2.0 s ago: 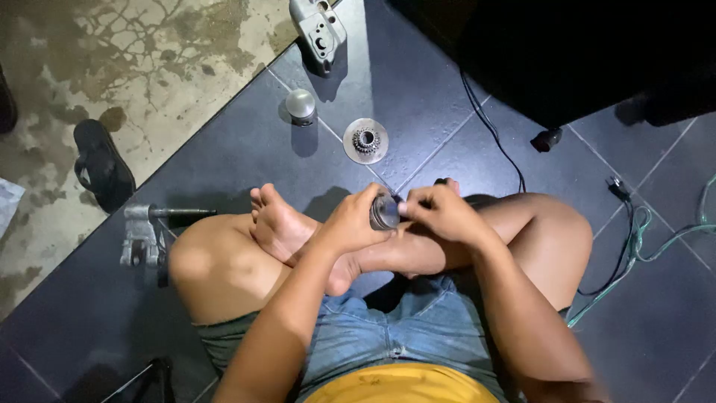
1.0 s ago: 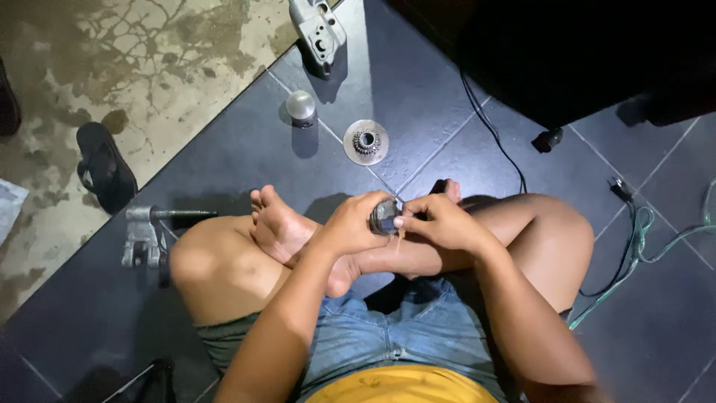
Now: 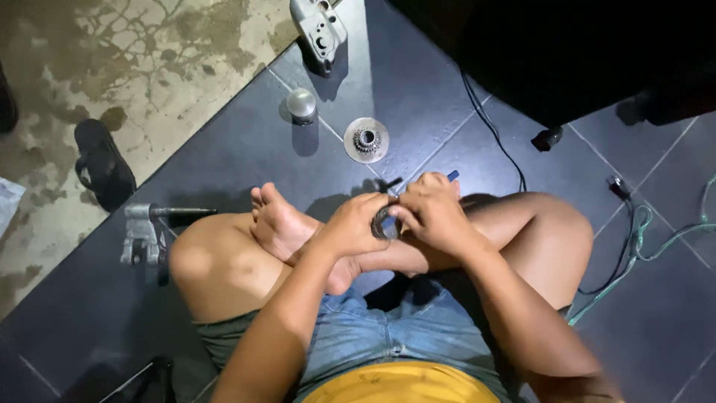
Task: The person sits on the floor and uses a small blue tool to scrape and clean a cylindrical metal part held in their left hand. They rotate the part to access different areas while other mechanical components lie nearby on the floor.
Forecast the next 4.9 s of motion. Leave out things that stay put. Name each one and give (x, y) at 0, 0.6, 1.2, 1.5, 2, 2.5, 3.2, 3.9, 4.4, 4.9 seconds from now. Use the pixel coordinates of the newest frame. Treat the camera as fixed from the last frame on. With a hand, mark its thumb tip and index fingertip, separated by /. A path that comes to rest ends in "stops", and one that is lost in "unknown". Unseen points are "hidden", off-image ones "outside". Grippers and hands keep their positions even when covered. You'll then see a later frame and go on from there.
small blue scraper tool: (424, 199) (427, 199) (427, 190) (426, 188) (426, 190) (427, 188) (414, 204) (424, 189) (421, 194) (415, 215)
left hand: (388, 241)/(391, 205) (387, 242)/(389, 208) (399, 250)/(395, 209) (398, 245)/(394, 207) (395, 244)/(392, 203) (398, 244)/(393, 196) (397, 241)/(390, 207) stops
right hand: (393, 209)/(409, 209) (392, 203)/(406, 209) (395, 203)/(410, 204) (394, 196)/(410, 201) (393, 198)/(409, 204) (393, 195)/(409, 200) (381, 215)/(395, 215) (388, 189)/(405, 199) (387, 195)/(404, 205) (384, 215)/(395, 221)

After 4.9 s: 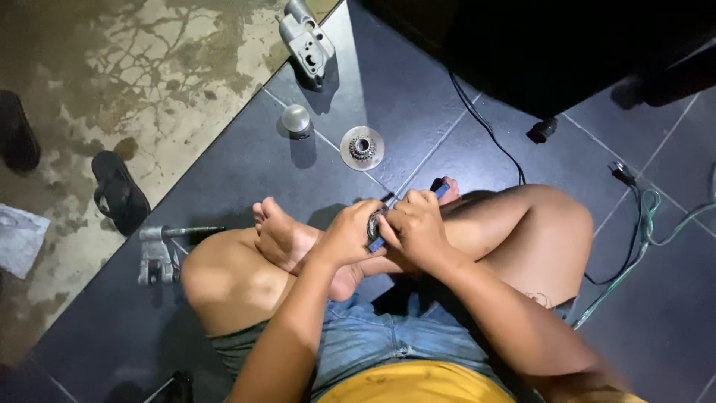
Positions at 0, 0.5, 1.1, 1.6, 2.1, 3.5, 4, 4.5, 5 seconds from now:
cylindrical metal piston: (376, 225) (381, 227) (375, 228) (376, 227) (376, 230) (373, 225) (370, 223) (366, 223) (363, 218)
small blue scraper tool: (409, 217) (418, 194) (411, 199) (412, 204) (407, 204) (411, 196) (408, 208) (399, 209) (416, 194)
right hand: (379, 220)/(391, 225) (388, 191)/(401, 201) (382, 191)/(397, 202) (380, 197)/(396, 207) (373, 202)/(386, 207) (382, 187)/(394, 197) (377, 208)/(392, 214) (371, 214)/(389, 219) (384, 193)/(401, 204)

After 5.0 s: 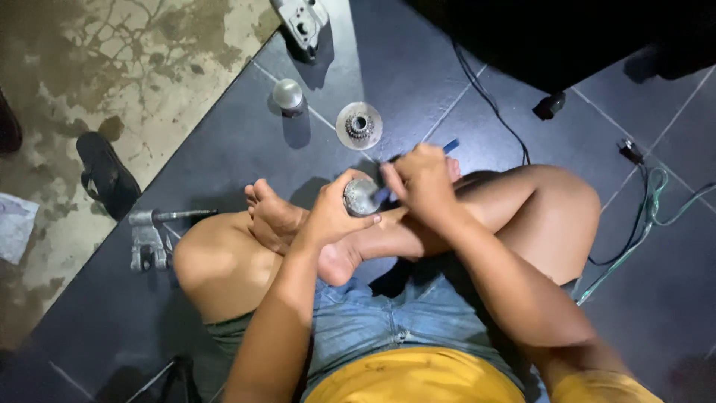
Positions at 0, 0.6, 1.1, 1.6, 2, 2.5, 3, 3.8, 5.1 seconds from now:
small blue scraper tool: (416, 171) (414, 169) (408, 171) (416, 180) (416, 174) (414, 172) (412, 168) (420, 178) (407, 185)
right hand: (383, 170)/(401, 181) (382, 166)/(396, 176) (374, 170)/(388, 179) (386, 176)/(402, 187) (386, 165)/(399, 176) (382, 163)/(395, 173) (381, 160)/(397, 172) (390, 174)/(404, 183) (377, 192)/(397, 198)

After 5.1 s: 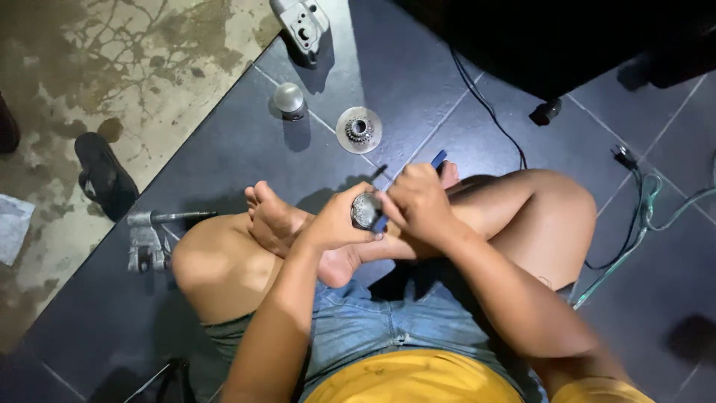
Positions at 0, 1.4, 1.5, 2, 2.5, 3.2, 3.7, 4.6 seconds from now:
small blue scraper tool: (409, 191) (418, 189) (407, 197) (419, 172) (414, 190) (411, 193) (410, 189) (419, 184)
left hand: (379, 237)/(377, 194) (387, 229)/(379, 188) (386, 223)/(378, 187) (390, 227)/(378, 182) (385, 225)/(375, 180) (386, 225)/(376, 184) stops
right hand: (379, 199)/(399, 204) (386, 192)/(403, 198) (375, 204)/(390, 206) (385, 167)/(401, 178) (381, 187)/(396, 195) (378, 191)/(391, 197) (378, 183)/(392, 191) (388, 173)/(401, 185)

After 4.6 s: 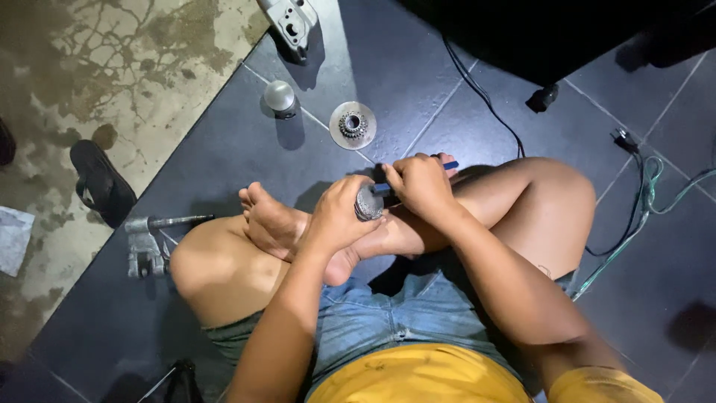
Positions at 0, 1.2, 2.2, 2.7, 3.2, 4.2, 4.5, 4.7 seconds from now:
small blue scraper tool: (415, 177) (411, 183) (411, 166) (407, 180) (406, 186) (411, 179) (409, 164) (411, 168)
left hand: (385, 218)/(371, 180) (380, 208)/(366, 175) (388, 220)/(370, 181) (385, 214)/(370, 182) (386, 215)/(370, 181) (376, 203)/(366, 168) stops

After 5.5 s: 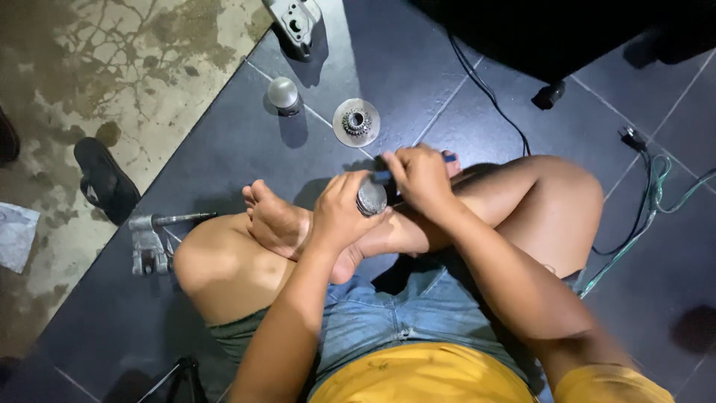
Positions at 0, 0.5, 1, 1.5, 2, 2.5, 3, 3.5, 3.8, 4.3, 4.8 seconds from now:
small blue scraper tool: (415, 167) (414, 189) (417, 177) (421, 171) (418, 184) (413, 166) (413, 182) (414, 180) (406, 185) (421, 176) (421, 172)
left hand: (388, 209)/(369, 172) (379, 210)/(364, 166) (380, 221)/(375, 182) (389, 219)/(377, 179) (390, 212)/(374, 172) (394, 204)/(372, 173) (394, 207)/(378, 171) (390, 200)/(378, 163) (390, 198)/(378, 164) (390, 198)/(379, 163) (395, 205)/(385, 170)
right hand: (384, 155)/(400, 169) (375, 189)/(392, 192) (382, 172)/(395, 176) (385, 158)/(405, 171) (385, 187)/(396, 183) (389, 173)/(405, 173) (386, 190)/(402, 187) (388, 187)/(401, 184) (382, 197)/(402, 194) (391, 186)/(407, 183) (390, 175)/(408, 176)

